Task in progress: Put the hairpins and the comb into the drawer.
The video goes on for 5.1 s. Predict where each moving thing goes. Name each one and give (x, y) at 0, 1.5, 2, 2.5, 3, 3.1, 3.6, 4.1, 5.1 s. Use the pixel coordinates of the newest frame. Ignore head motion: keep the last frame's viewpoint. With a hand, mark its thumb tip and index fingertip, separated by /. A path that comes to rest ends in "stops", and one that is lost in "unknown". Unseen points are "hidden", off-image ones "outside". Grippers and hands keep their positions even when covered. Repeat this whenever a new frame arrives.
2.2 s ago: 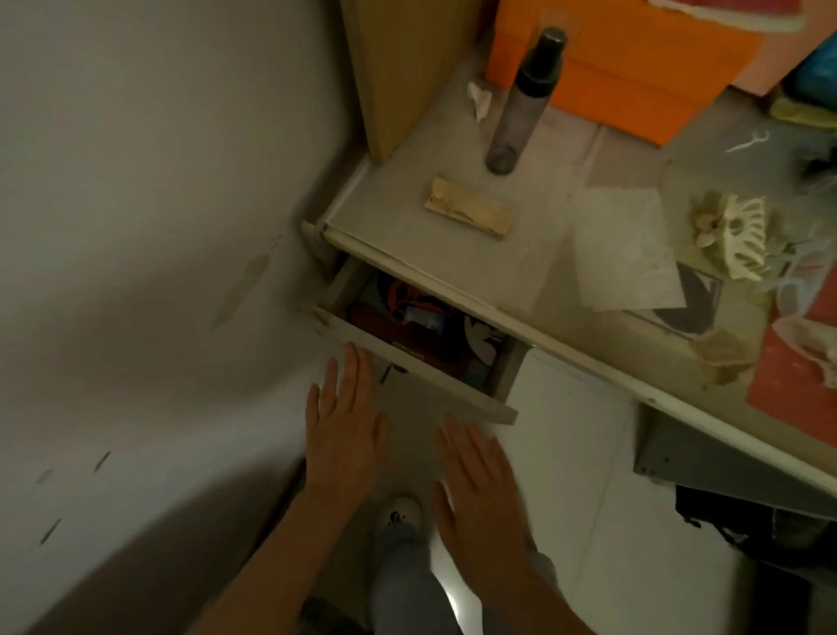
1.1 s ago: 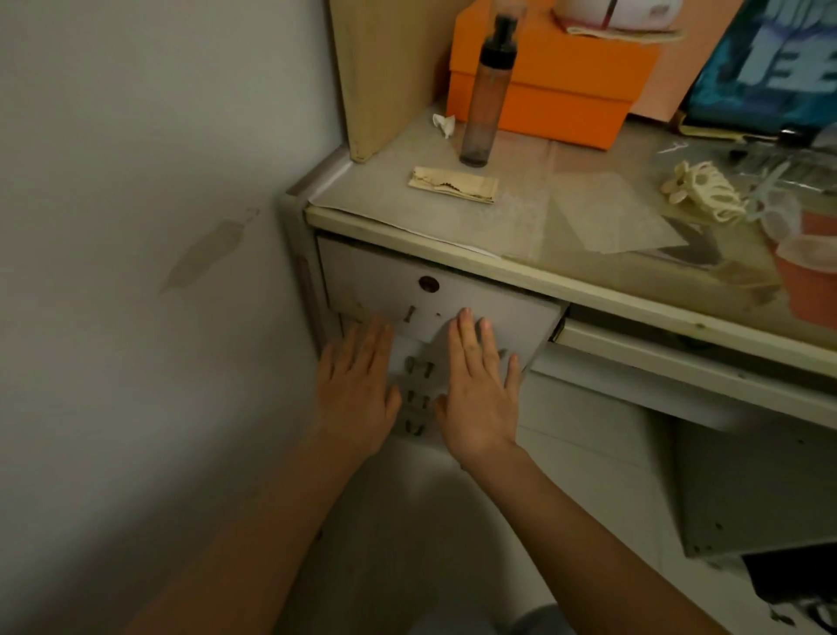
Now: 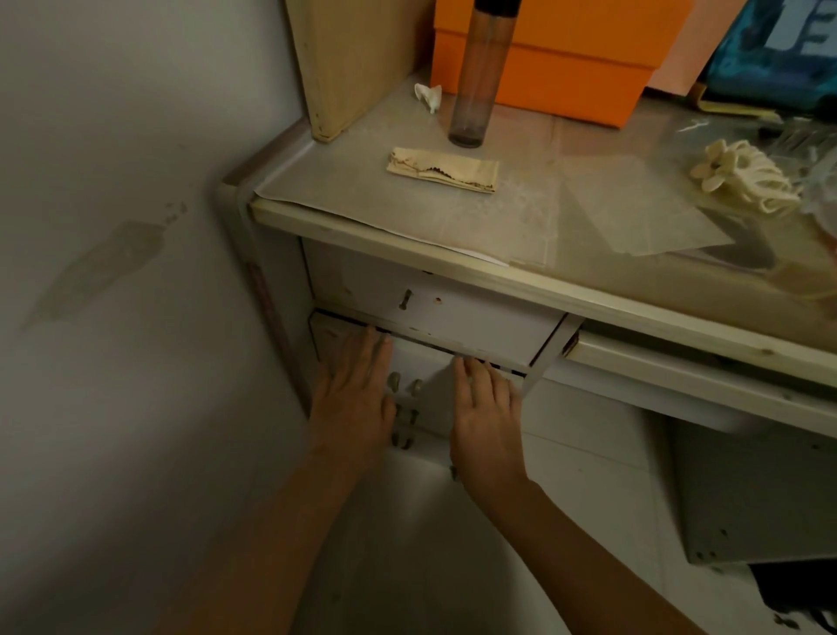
white drawer with pink and purple lining: (413, 377) (394, 417) (385, 437) (387, 435) (390, 411) stops
pale blue star hair clip: (821, 190) (821, 190) (821, 190) (821, 190) (821, 190) (821, 190) (821, 190) (821, 190) outside
left hand: (383, 406)/(378, 346) (357, 458)/(350, 437) (347, 488)/(341, 461) (343, 490)/(340, 469) (351, 464)/(329, 473) (368, 449)/(349, 443) (799, 191)/(702, 197) outside/(833, 191) outside/(819, 163)
right hand: (460, 462)/(466, 374) (407, 544)/(432, 464) (403, 544)/(428, 490) (407, 529)/(422, 496) (407, 564)/(417, 497) (430, 544)/(441, 481) outside outside outside

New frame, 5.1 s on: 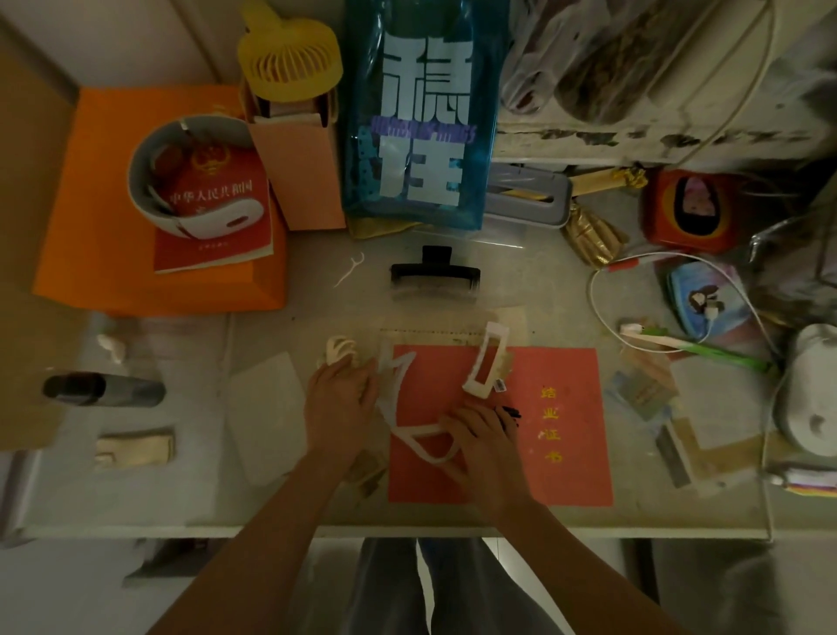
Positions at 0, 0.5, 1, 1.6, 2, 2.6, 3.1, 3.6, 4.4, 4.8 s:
white drawer with pink and purple lining: (183, 560) (183, 560) (183, 560) (183, 560) (183, 560) (183, 560) (183, 560) (183, 560) (199, 556) (203, 560)
pale blue star hair clip: (392, 384) (324, 404) (129, 585) outside outside (208, 623) (184, 608) (217, 550) (224, 557) (221, 533)
translucent beige triangular hair clip: (429, 441) (394, 452) (214, 579) (134, 619) (203, 542) (212, 537) (109, 632) stops
left hand: (374, 376)/(373, 377) (289, 393)/(292, 385) (56, 626)/(60, 606) outside outside outside outside/(153, 633) (196, 587)/(149, 608) (231, 576)/(162, 606) (226, 585)/(163, 606)
right hand: (440, 467)/(442, 423) (409, 463)/(411, 427) (228, 584)/(248, 530) (158, 630)/(170, 581) (217, 548)/(217, 520) (232, 536)/(228, 512) outside/(181, 594) (217, 571)/(210, 547) (225, 570)/(213, 553) (218, 544)/(213, 532)

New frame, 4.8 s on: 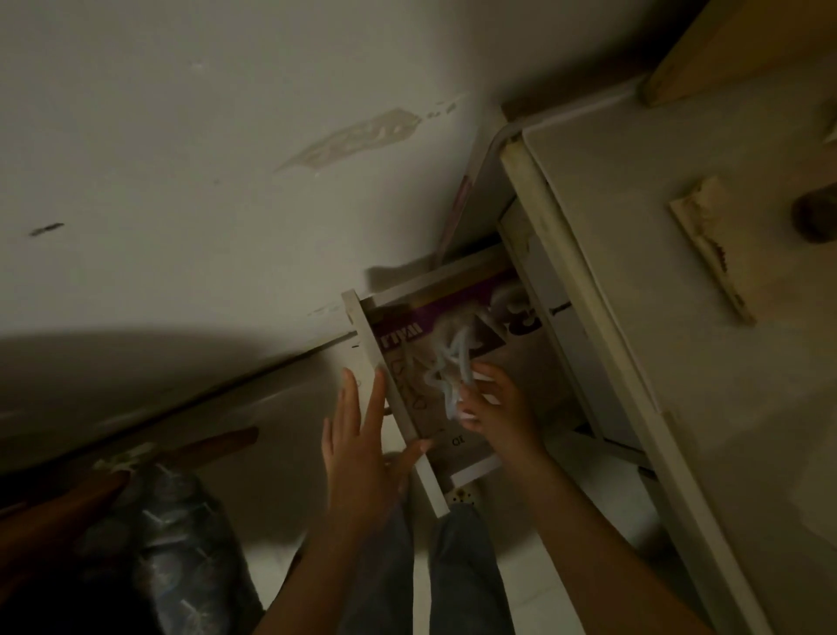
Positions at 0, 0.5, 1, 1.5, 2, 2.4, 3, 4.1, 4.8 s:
pale blue star hair clip: (452, 372) (412, 348) stops
cream flower claw clip: outside outside outside outside outside outside outside outside (330, 480)
white rectangular hair clip: outside outside outside outside outside outside outside outside (494, 464)
left hand: (438, 440)/(378, 367) (430, 442)/(377, 372) (424, 445)/(379, 375) (472, 493)/(437, 409) outside outside outside outside (330, 573)/(316, 489)
right hand: (455, 385)/(459, 366) (420, 364)/(421, 345) (436, 361)/(442, 331) (544, 507)/(555, 432) outside outside outside outside (460, 547)/(515, 368)

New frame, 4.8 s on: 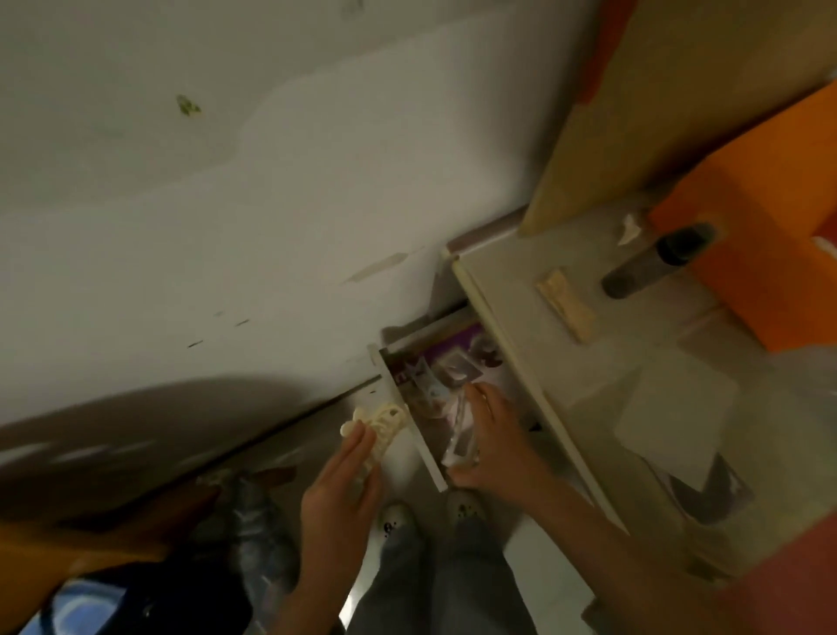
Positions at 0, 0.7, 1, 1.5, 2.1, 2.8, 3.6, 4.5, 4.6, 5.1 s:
cream flower claw clip: (375, 429) (378, 428) (379, 425) (389, 417) (428, 410) (427, 378) stops
white rectangular hair clip: (460, 429) (417, 386) (421, 383) (440, 369) stops
left hand: (378, 470)/(370, 429) (383, 452)/(372, 430) (385, 444)/(377, 421) (397, 440)/(385, 415) (426, 430)/(419, 392) (444, 463)/(399, 411) (429, 473)/(395, 406) (510, 487)/(517, 415) (576, 492)/(572, 424) outside/(794, 577)
right hand: (442, 466)/(464, 373) (417, 415)/(407, 352) (417, 413)/(410, 352) (414, 390)/(425, 347) (436, 413)/(437, 394) (431, 384)/(443, 382) (423, 399)/(433, 385) (577, 476)/(602, 413) (634, 516)/(658, 449) outside

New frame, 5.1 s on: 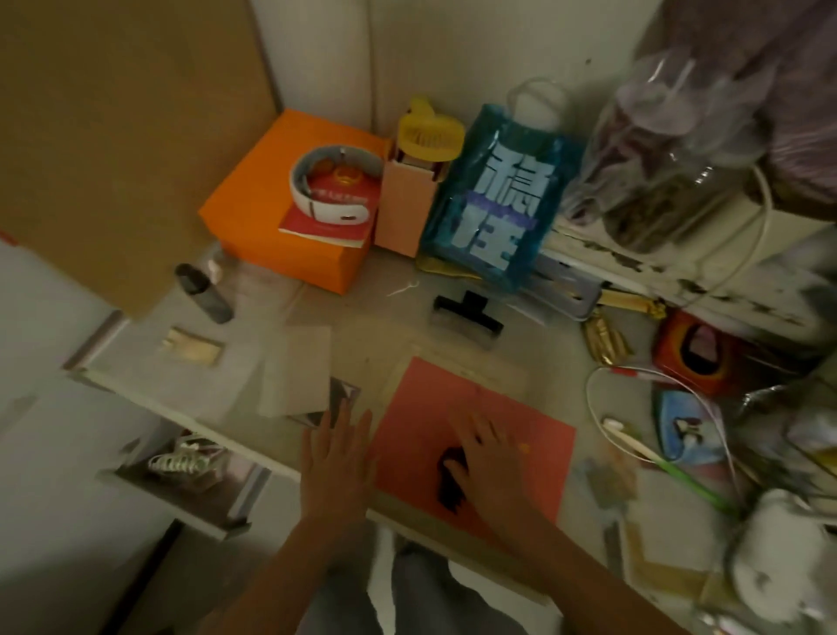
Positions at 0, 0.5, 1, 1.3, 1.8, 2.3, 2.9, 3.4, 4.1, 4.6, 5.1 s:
black toothed claw clip: (451, 478) (462, 472) (480, 425) (506, 386) (512, 372) (509, 362) (263, 419) (33, 536) (129, 491) (137, 492) (86, 500)
long black and clear hair clip: (467, 316) (467, 316) (467, 316) (467, 316) (472, 318) (439, 315) (170, 430) outside (112, 566) (129, 559) (138, 542)
left hand: (375, 453)/(364, 426) (415, 486)/(406, 438) (450, 393)/(439, 361) (463, 356)/(460, 309) (458, 325)/(458, 292) (438, 329)/(422, 310) (188, 448)/(149, 443) outside (125, 579)/(89, 585) (141, 573)/(112, 577) (154, 561)/(122, 556)
right hand: (446, 452)/(451, 408) (470, 479)/(462, 423) (475, 437)/(486, 412) (497, 405)/(511, 390) (501, 389)/(514, 377) (494, 381)/(503, 379) (288, 427)/(297, 413) (135, 518)/(154, 506) (187, 493)/(204, 486) (197, 498)/(212, 489) (172, 489)/(178, 472)

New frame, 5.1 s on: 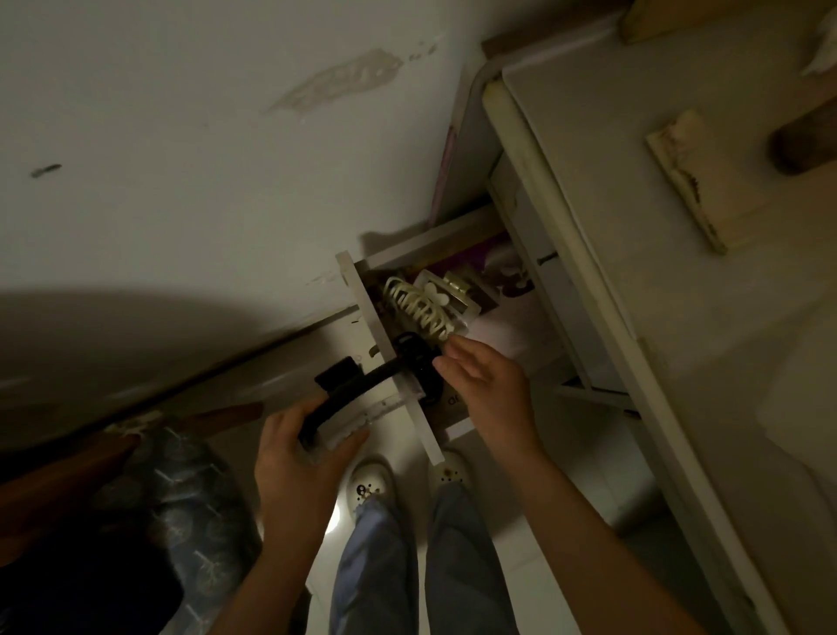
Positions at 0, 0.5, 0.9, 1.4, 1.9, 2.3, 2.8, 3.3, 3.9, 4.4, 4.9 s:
white drawer with pink and purple lining: (447, 333) (447, 333) (447, 333) (447, 333) (447, 333) (447, 333) (447, 333) (457, 331) (483, 309) (482, 314) (473, 317)
long black and clear hair clip: (356, 398) (433, 389) (446, 377) (423, 312) (414, 316) stops
left hand: (362, 439)/(328, 399) (427, 414)/(413, 362) (422, 395)/(382, 324) (426, 405)/(380, 339) (427, 407)/(380, 340) (420, 397)/(381, 335) (382, 396)/(366, 346) (395, 388)/(384, 331) (443, 357)/(438, 299) (419, 355)/(436, 299) (405, 342)/(433, 311)
right hand: (435, 365)/(442, 339) (441, 383)/(445, 334) (463, 373)/(467, 360) (437, 312)/(447, 303) (414, 316)/(431, 310) (428, 337)/(449, 309) (398, 434)/(447, 372) (417, 429)/(453, 358) (476, 396)/(505, 346) (386, 447)/(459, 385) (394, 395)/(456, 366)

